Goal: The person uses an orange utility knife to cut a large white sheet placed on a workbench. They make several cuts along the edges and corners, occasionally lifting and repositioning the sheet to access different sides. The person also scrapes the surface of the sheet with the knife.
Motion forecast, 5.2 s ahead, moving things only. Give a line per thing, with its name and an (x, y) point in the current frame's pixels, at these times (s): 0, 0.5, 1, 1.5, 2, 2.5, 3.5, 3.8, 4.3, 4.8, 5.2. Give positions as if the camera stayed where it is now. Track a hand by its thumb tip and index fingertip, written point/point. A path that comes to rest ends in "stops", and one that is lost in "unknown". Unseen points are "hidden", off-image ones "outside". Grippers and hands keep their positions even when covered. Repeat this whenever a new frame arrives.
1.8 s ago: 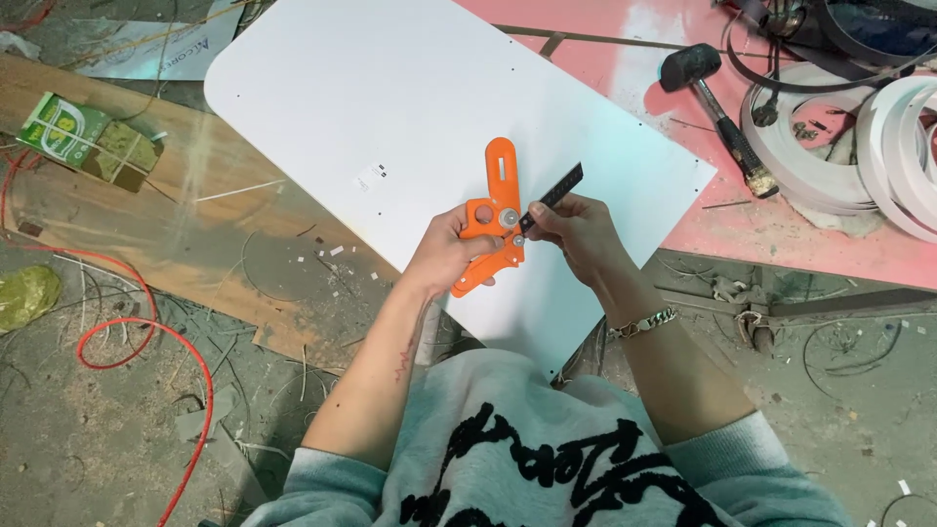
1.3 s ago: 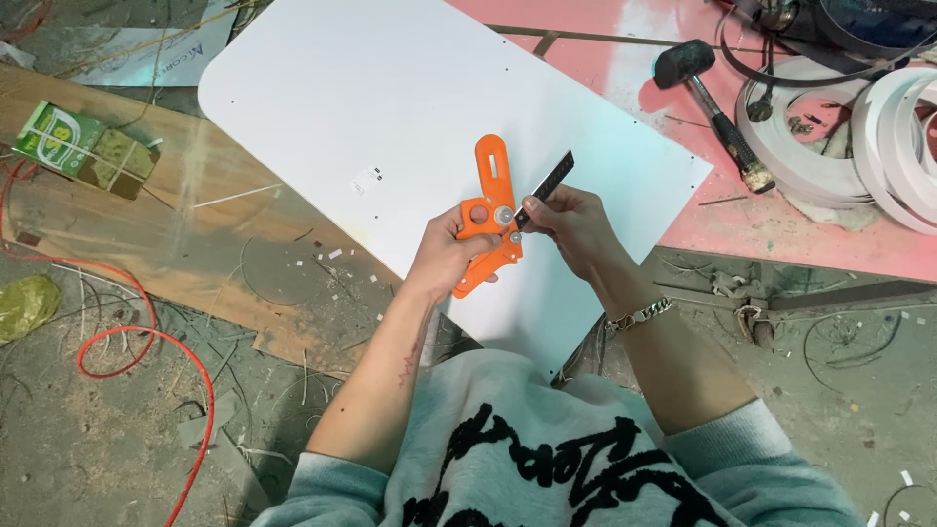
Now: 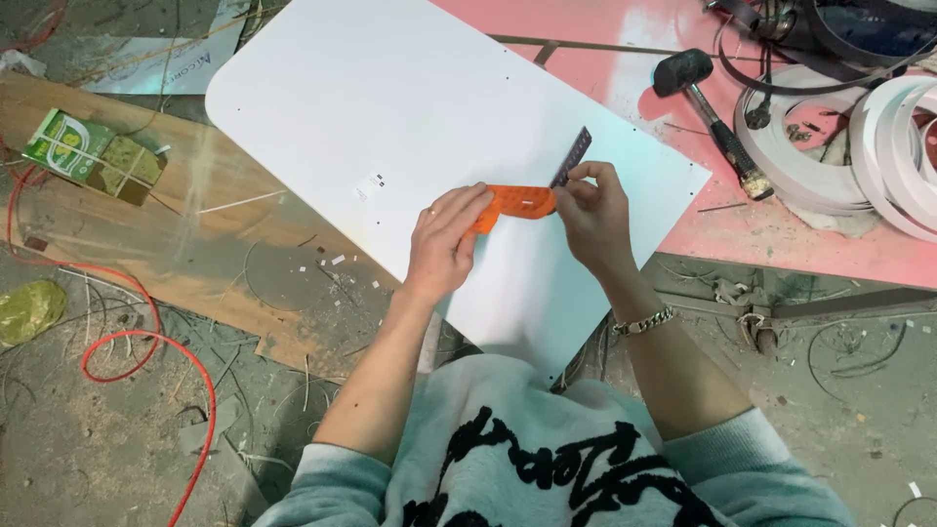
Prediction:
orange edge trimmer knife: (505, 203) (491, 210) (492, 211) (493, 218) (486, 220) (479, 212) (480, 219) (483, 215) (487, 202) (486, 203) (476, 207)
black snap-off blade: (571, 158) (542, 177) (540, 178) (541, 179) (533, 197) (526, 193) (511, 214) (512, 207) (516, 200) (511, 198) (499, 206)
left hand: (473, 222)/(491, 194) (495, 231)/(497, 212) (496, 233)/(501, 216) (498, 237)/(504, 221) (500, 242)/(497, 225) (499, 235)/(487, 223) (496, 241)/(487, 226) (497, 236)/(492, 224) (491, 239)/(488, 235) (491, 242)/(486, 237) (481, 228)/(482, 224)
right hand: (562, 198)/(568, 181) (529, 203)/(530, 174) (530, 203)/(531, 192) (533, 201)/(534, 194) (517, 214)/(519, 225) (511, 196)/(512, 202) (504, 207)/(507, 222) (506, 200)/(508, 212) (501, 220)/(511, 222) (503, 211)/(502, 232) (500, 234)/(510, 234)

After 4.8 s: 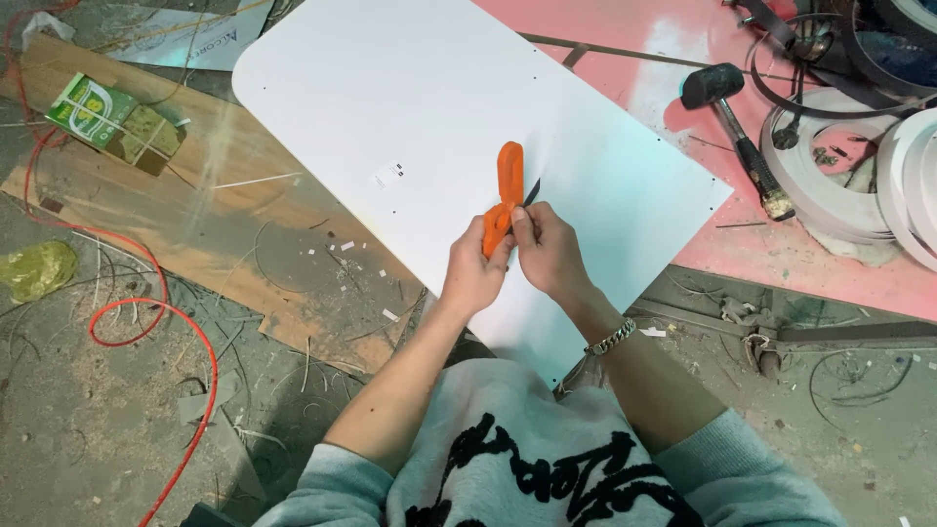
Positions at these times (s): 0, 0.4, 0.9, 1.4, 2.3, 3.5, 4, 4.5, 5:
orange edge trimmer knife: (505, 201) (494, 204) (486, 204) (432, 225) (249, 129) outside outside outside outside
black snap-off blade: (530, 198) (517, 204) (507, 201) (415, 163) (268, 101) outside outside outside outside
left hand: (506, 240)/(502, 234) (498, 224)/(499, 221) (489, 234)/(492, 236) (431, 244)/(428, 223) (265, 156)/(249, 115) outside outside outside outside
right hand: (522, 210)/(518, 231) (516, 232)/(526, 233) (508, 223)/(509, 248) (458, 204)/(445, 232) (266, 103)/(282, 128) outside outside outside outside

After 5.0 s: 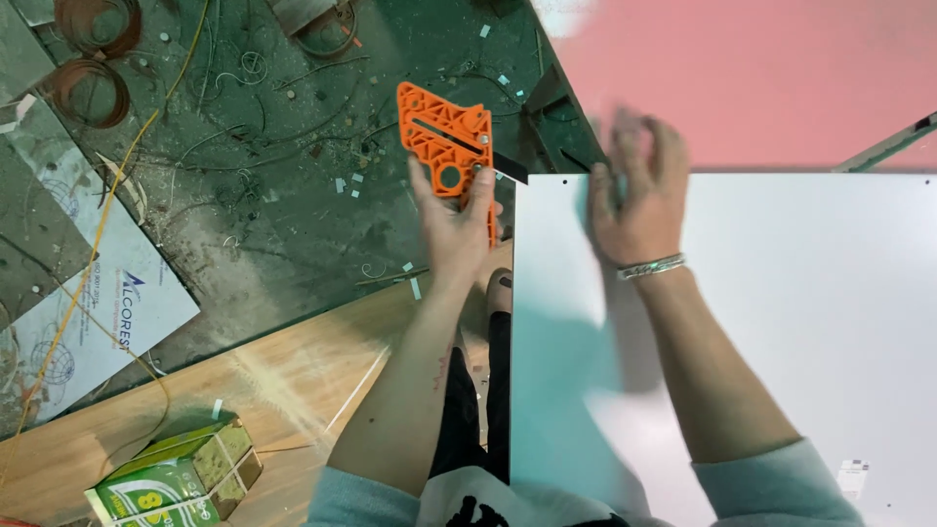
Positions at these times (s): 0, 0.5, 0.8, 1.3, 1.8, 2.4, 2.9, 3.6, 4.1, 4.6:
orange edge trimmer knife: (449, 143) (472, 144) (473, 143) (473, 146) (473, 221) (474, 141) (474, 139) (474, 152) (474, 184) (477, 341)
black snap-off blade: (508, 168) (528, 172) (528, 172) (529, 177) (529, 249) (532, 172) (532, 172) (532, 181) (531, 211) (529, 366)
left hand: (487, 169)/(413, 157) (503, 168)/(434, 151) (503, 172)/(435, 156) (507, 169)/(439, 152) (512, 243)/(442, 214) (503, 175)/(441, 150) (502, 177)/(440, 147) (502, 191)/(440, 161) (504, 215)/(440, 188) (505, 372)/(442, 334)
right hand: (604, 163)/(619, 130) (605, 172)/(627, 176) (605, 172)/(629, 175) (605, 175)/(625, 180) (609, 171)/(632, 174) stops

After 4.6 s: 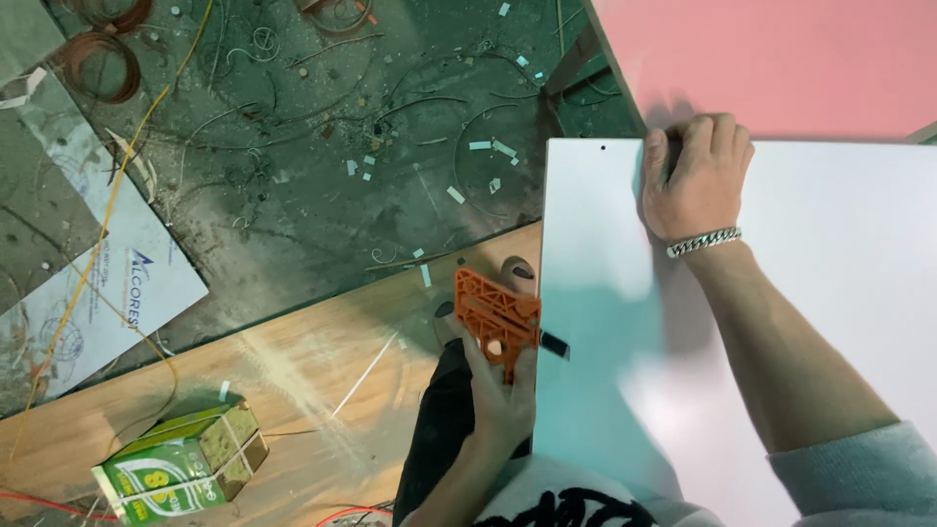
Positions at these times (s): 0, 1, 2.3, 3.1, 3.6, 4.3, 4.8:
orange edge trimmer knife: (498, 318) (452, 149) (497, 217) (487, 345) (477, 436) (473, 408) (457, 414)
black snap-off blade: (553, 346) (517, 173) (556, 247) (543, 374) (534, 451) (528, 429) (517, 420)
left hand: (527, 351)/(459, 309) (482, 187)/(417, 145) (526, 265)/(462, 213) (515, 392)/(457, 340) (508, 472)/(451, 425) (498, 443)/(449, 394) (492, 441)/(430, 410)
right hand: (657, 134)/(675, 141) (486, 490)/(502, 431) (597, 509)/(585, 469) (596, 500)/(583, 463) (601, 493)/(583, 462) (600, 476)/(596, 413) (466, 292)/(528, 258)

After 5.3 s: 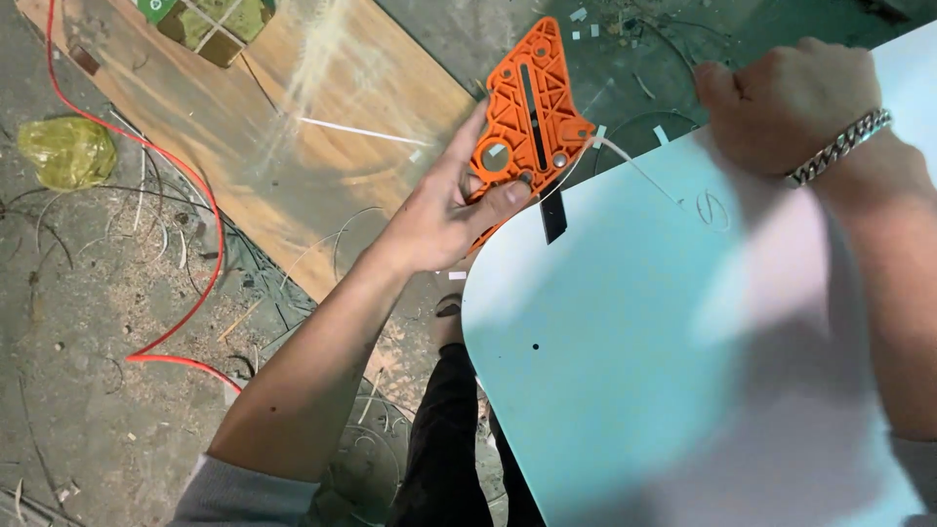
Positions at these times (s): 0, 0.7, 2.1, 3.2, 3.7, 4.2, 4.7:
orange edge trimmer knife: (530, 120) (452, 177) (386, 304) (383, 334) (393, 353) (415, 401) (450, 476)
black snap-off blade: (553, 215) (507, 248) (469, 320) (468, 333) (470, 340) (496, 384) (531, 459)
left hand: (522, 188)/(497, 92) (465, 243)/(423, 156) (438, 346)/(360, 299) (428, 372)/(347, 331) (438, 384)/(352, 355) (465, 431)/(376, 402) (504, 513)/(414, 473)
right hand: (708, 64)/(763, 115) (716, 71)/(766, 133) (564, 149)/(606, 202) outside outside outside outside

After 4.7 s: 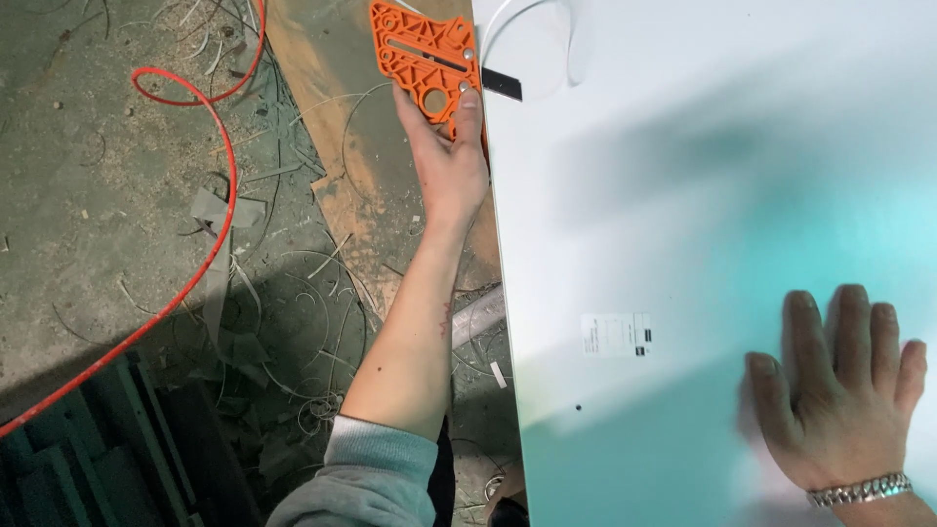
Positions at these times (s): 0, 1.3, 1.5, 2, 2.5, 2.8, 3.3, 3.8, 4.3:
orange edge trimmer knife: (429, 63) (458, 284) (452, 250) (457, 216) (459, 268) (466, 290) (472, 381) outside outside
black snap-off blade: (501, 85) (529, 302) (525, 266) (524, 221) (530, 283) (536, 301) (545, 396) outside outside
left hand: (464, 97)/(392, 85) (492, 326)/(419, 284) (487, 291)/(414, 254) (482, 244)/(413, 207) (491, 306)/(419, 263) (498, 325)/(424, 280) (509, 433)/(433, 370) outside outside
right hand: (770, 352)/(805, 302) (768, 366)/(806, 305) outside outside outside outside outside outside outside

